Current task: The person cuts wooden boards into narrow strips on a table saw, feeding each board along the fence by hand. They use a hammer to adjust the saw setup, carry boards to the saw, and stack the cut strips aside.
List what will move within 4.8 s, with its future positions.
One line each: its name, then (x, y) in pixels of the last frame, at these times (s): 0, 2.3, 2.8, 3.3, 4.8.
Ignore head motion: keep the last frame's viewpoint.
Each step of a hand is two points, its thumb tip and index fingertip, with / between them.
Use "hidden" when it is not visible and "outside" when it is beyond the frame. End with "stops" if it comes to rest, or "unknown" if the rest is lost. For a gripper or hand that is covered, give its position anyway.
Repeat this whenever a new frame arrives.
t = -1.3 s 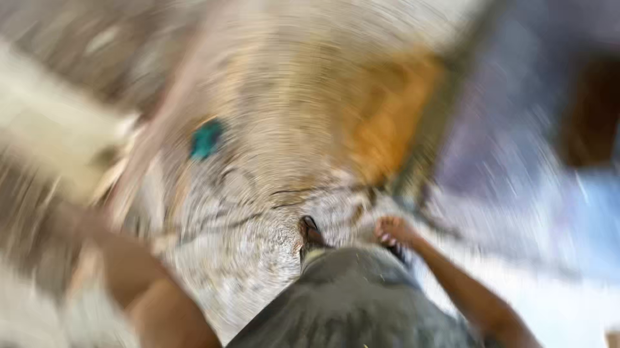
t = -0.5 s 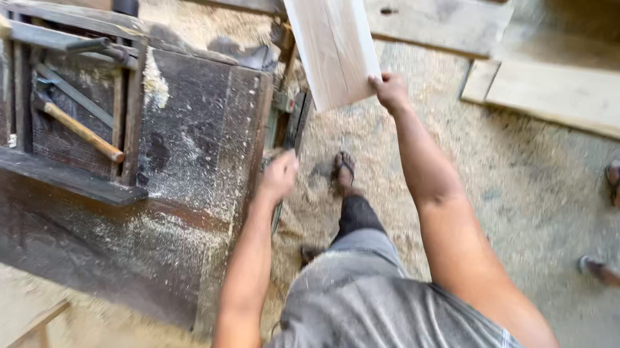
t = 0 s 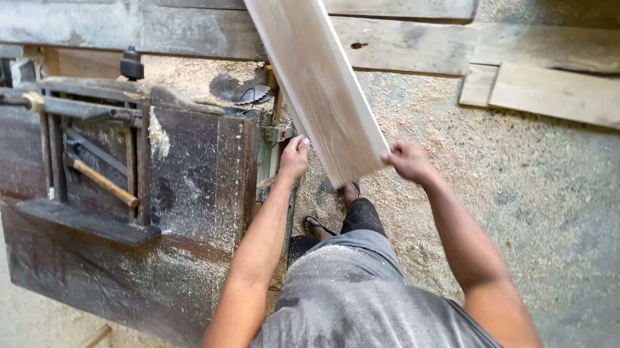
light wooden board: (315, 68) (258, 181) (248, 178) (280, 181) (200, 345)
wooden-handled claw hammer: (95, 177) hidden (87, 164) hidden hidden
right hand: (376, 154)/(385, 157) (414, 223)/(398, 199) (412, 227)/(395, 197) (436, 253)/(429, 222) (383, 307)/(349, 283)

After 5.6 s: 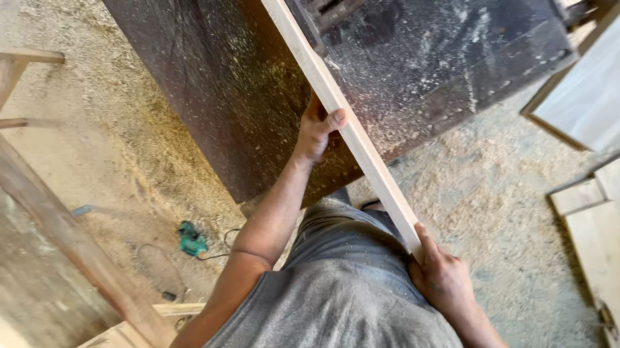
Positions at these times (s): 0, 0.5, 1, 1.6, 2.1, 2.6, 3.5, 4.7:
light wooden board: (334, 102) (279, 15) outside outside outside outside (370, 176) (287, 34)
left hand: (342, 118)/(327, 77) (273, 7)/outside (313, 83)/(321, 54) outside outside (119, 1)/outside (372, 177)/(346, 127) outside
right hand: (412, 261)/(420, 224) (357, 164)/(366, 131) (332, 139)/(349, 88) (282, 31)/outside outside outside (452, 308)/(452, 270) (361, 170)/(363, 129)

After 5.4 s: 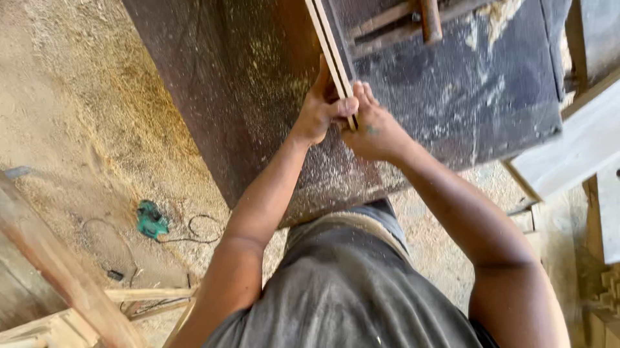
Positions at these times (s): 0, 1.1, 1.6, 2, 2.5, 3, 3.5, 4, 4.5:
light wooden board: (325, 39) outside (209, 148) (131, 271) outside hidden hidden hidden hidden
light wooden board: (576, 145) (576, 145) (576, 145) (576, 145) (576, 145) (576, 145) outside outside (555, 267)
left hand: (353, 106)/(341, 53) outside (220, 239)/(221, 227) (203, 328)/(204, 318) outside (180, 244)/(177, 239) (505, 188)/(514, 149) (524, 194)/(497, 180) (553, 209)/(570, 227)
right hand: (349, 125)/(359, 80) outside (237, 154)/(228, 166) (146, 263)/(163, 249) (132, 324)/(149, 304) (364, 216)/(361, 213) (579, 171)/(558, 172) (552, 248)/(537, 248) outside

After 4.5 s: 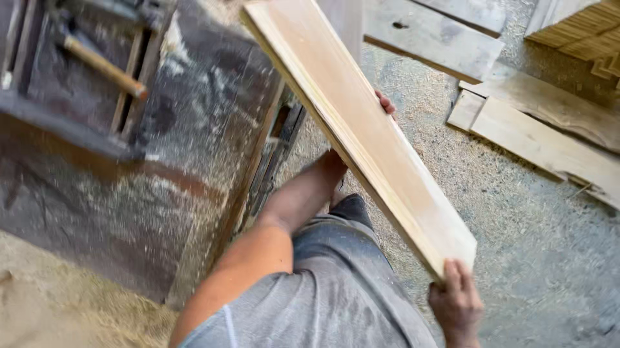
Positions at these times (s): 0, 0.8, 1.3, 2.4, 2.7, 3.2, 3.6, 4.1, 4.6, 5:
light wooden board: (360, 135) (232, 187) (193, 179) (112, 152) (131, 155) (95, 139) outside outside (68, 252) (238, 185)
left hand: (353, 97)/(374, 96) (199, 209)/(207, 184) (159, 189)/(167, 169) (118, 195)/(127, 162) (125, 181)/(136, 161) unknown
right hand: (443, 282)/(447, 263) (358, 267)/(342, 241) (315, 262)/(297, 232) (184, 209)/(181, 175) (182, 198)/(171, 165) (56, 151)/(46, 143) outside outside (271, 215)/(244, 198) (373, 258)/(354, 227)

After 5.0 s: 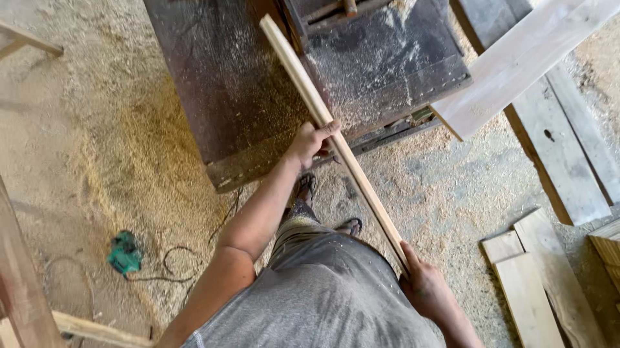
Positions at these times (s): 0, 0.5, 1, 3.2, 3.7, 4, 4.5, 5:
light wooden board: (334, 140) (321, 112) (305, 84) outside (223, 81) (187, 169) (47, 343) outside
left hand: (340, 128)/(334, 112) (319, 99)/(308, 77) (302, 69)/(294, 52) outside (258, 196)/(244, 188) (220, 288)/(219, 296) outside/(155, 338) outside
right hand: (404, 278)/(406, 243) (373, 253)/(379, 215) (356, 226)/(362, 191) outside (227, 103)/(235, 106) (196, 177)/(190, 177) (61, 322)/(68, 308) (238, 206)/(252, 204)

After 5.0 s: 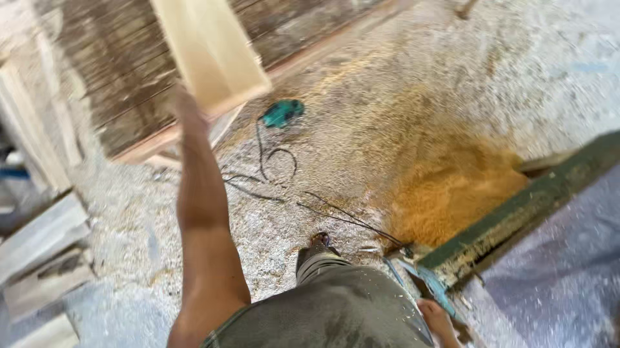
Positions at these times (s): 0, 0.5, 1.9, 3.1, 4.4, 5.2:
light wooden board: outside outside outside outside outside (611, 321)
left hand: (182, 75)/(192, 89) (371, 250)/(359, 237) outside outside outside/(615, 326) outside
right hand: (417, 290)/(414, 295) outside outside outside outside outside

